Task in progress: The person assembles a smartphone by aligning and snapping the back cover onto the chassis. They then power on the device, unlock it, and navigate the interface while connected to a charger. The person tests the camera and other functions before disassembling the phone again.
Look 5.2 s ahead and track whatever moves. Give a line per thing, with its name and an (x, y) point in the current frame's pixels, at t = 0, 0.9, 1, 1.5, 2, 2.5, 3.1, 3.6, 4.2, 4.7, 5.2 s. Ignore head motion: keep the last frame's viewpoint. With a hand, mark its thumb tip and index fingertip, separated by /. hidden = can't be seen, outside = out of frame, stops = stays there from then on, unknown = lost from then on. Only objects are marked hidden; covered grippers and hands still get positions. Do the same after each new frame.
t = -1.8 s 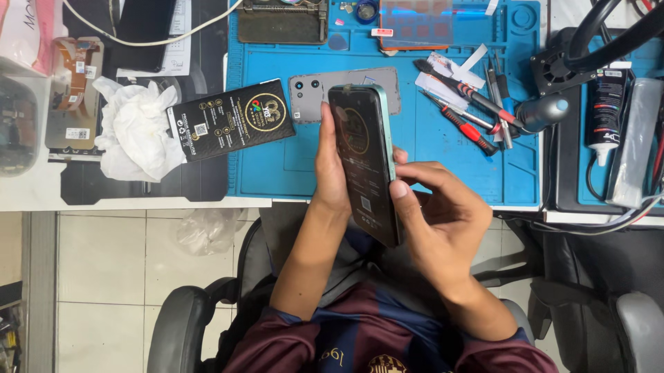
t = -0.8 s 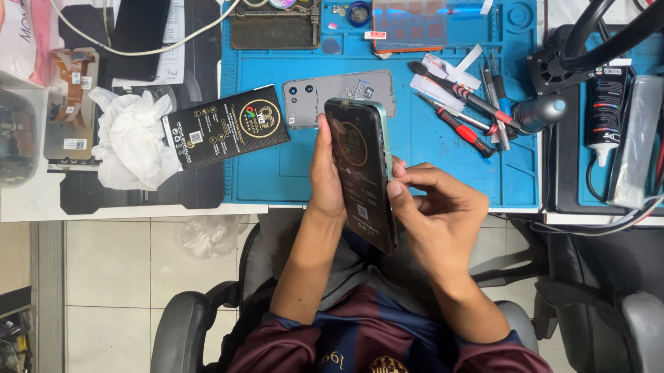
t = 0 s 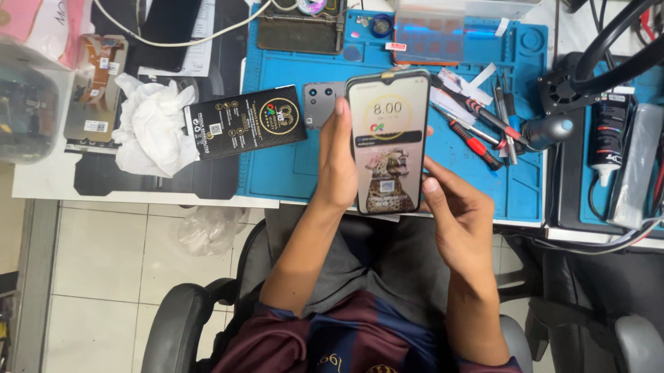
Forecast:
smartphone with printed screen film: (388, 142) (404, 130) (404, 130) (389, 124) (149, 184) outside (30, 280) (22, 269) (26, 254) (21, 239) (5, 246)
left hand: (335, 99)/(401, 90) (363, 84)/(406, 83) (362, 86)/(403, 83) (342, 77)/(409, 83) (42, 165)/(90, 129) outside outside outside outside outside outside
right hand: (425, 182)/(423, 157) (421, 146)/(458, 94) (411, 154)/(456, 92) (400, 172)/(439, 120) (176, 253)/(156, 170) outside (149, 282)/(93, 294) (131, 288)/(81, 245) (91, 329)/(39, 265) (105, 301)/(45, 237) (103, 305)/(49, 251)

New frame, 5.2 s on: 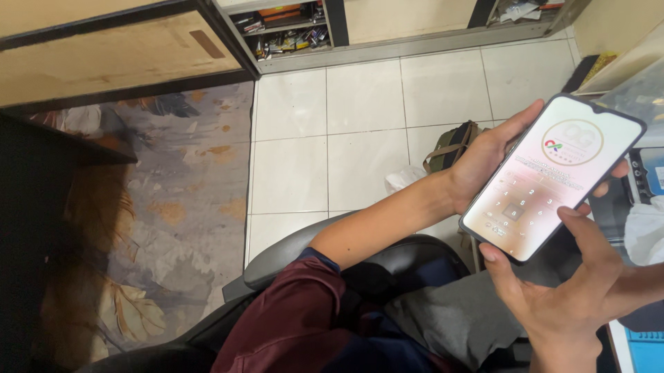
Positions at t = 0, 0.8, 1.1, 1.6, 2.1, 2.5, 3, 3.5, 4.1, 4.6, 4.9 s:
smartphone with printed screen film: (553, 178) (529, 207) (585, 260) outside outside outside outside outside outside outside outside
left hand: (541, 100)/(608, 135) (485, 144)/(579, 166) (550, 183)/(645, 234) outside outside outside outside outside outside outside outside
right hand: (489, 248)/(577, 231) (465, 280)/(523, 238) (513, 328)/(581, 295) outside outside outside outside outside outside stops

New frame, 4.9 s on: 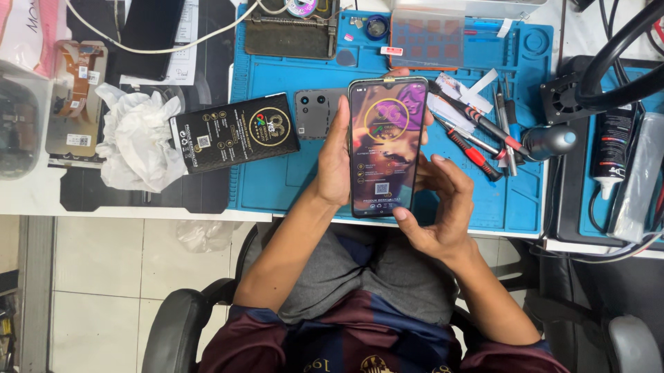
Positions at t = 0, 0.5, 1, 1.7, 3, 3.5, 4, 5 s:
left hand: (339, 96)/(403, 81) (337, 96)/(408, 94) (336, 96)/(406, 89) (335, 96)/(399, 80) (333, 96)/(400, 81) (333, 97)/(408, 103) (331, 97)/(406, 102) (329, 96)/(396, 80)
right hand: (394, 205)/(440, 157) (389, 207)/(437, 158) (386, 207)/(434, 159) (385, 208)/(432, 160) (384, 212)/(432, 164) (383, 213)/(431, 165) (382, 214)/(431, 165) (400, 201)/(443, 162)

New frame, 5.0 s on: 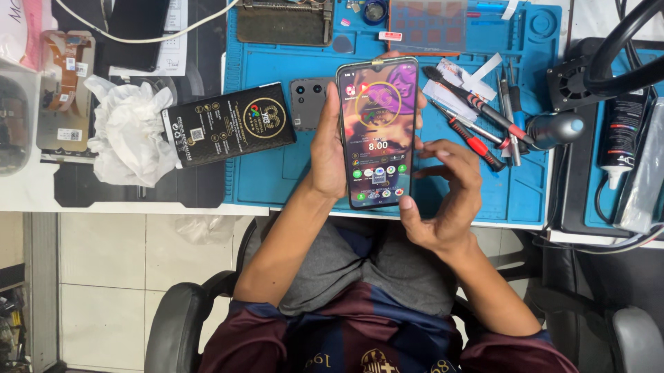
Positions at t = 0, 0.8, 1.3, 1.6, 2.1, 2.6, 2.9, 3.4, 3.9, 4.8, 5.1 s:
smartphone with printed screen film: (378, 133) (398, 146) (427, 185) (430, 195) (430, 160) (420, 150) (412, 146) (414, 134) (419, 94) (407, 134) (407, 134)
white charging cable: (612, 249) (612, 249) (578, 256) (565, 250) outside outside (572, 372) (551, 339) (528, 261) stops
left hand: (325, 82)/(395, 64) (344, 95)/(422, 83) (369, 123)/(464, 130) (373, 131)/(473, 155) (375, 113)/(457, 114) (361, 104)/(440, 95) (347, 97)/(419, 85) (310, 87)/(437, 70) (330, 11)/(472, 30) (343, 73)/(414, 47) (346, 75)/(416, 47)
right hand: (401, 189)/(444, 149) (580, 260)/(606, 258) (505, 300)/(506, 295) (485, 318)/(485, 315) (525, 337)/(544, 340) (453, 265)/(484, 281) (450, 253)/(480, 272) (446, 231)/(468, 253) (345, 357)/(351, 294) (418, 184)/(474, 131) (417, 185)/(480, 133)

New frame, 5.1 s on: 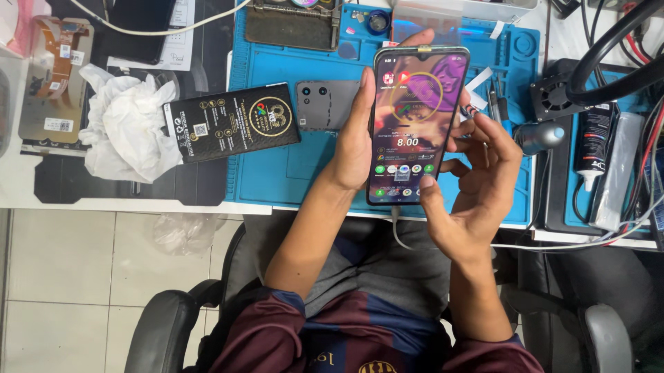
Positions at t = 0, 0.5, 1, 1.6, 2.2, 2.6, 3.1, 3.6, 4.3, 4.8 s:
smartphone with printed screen film: (415, 126) (417, 126) (410, 127) (407, 127) (379, 99) (379, 100) (387, 106) (384, 106) (372, 105) (371, 104)
white charging cable: (519, 248) (519, 248) (519, 248) (519, 248) (519, 238) (514, 238) (507, 233) (510, 234) (518, 248) (521, 252)
left hand: (363, 70)/(425, 49) (367, 66)/(432, 45) (362, 61)/(432, 42) (360, 64)/(430, 37) (312, 59)/(391, 33) (308, 62)/(391, 37) (317, 62)/(386, 21) (313, 63)/(396, 39) (299, 66)/(369, 36) (301, 66)/(371, 37)
right hand: (421, 175)/(480, 127) (417, 172)/(483, 128) (402, 180)/(480, 128) (407, 180)/(483, 123) (401, 193)/(423, 182) (399, 191)/(419, 181) (404, 190)/(421, 186) (402, 191)/(420, 188) (402, 210)/(413, 200) (406, 204)/(419, 199)

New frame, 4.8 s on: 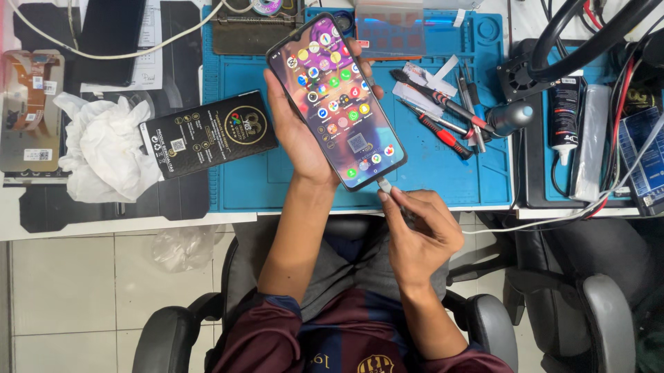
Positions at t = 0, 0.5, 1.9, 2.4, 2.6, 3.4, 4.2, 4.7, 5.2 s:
smartphone with printed screen film: (336, 103) (338, 101) (336, 120) (347, 123) (354, 124) (362, 126) (364, 126) (364, 126) (360, 117)
left hand: (263, 73)/(326, 38) (259, 81)/(331, 36) (258, 89)/(317, 27) (273, 79)/(349, 31) (284, 77)/(364, 35) (298, 80)/(375, 47) (302, 80)/(374, 45) (304, 82)/(370, 42) (302, 82)/(336, 28)
right hand: (384, 196)/(395, 189) (387, 194)/(399, 192) (368, 213)/(397, 187) (409, 194)/(458, 163) (404, 162)/(442, 121) (377, 154)/(426, 99) (354, 179)/(347, 140) (360, 179)/(362, 134) (342, 200)/(418, 124)

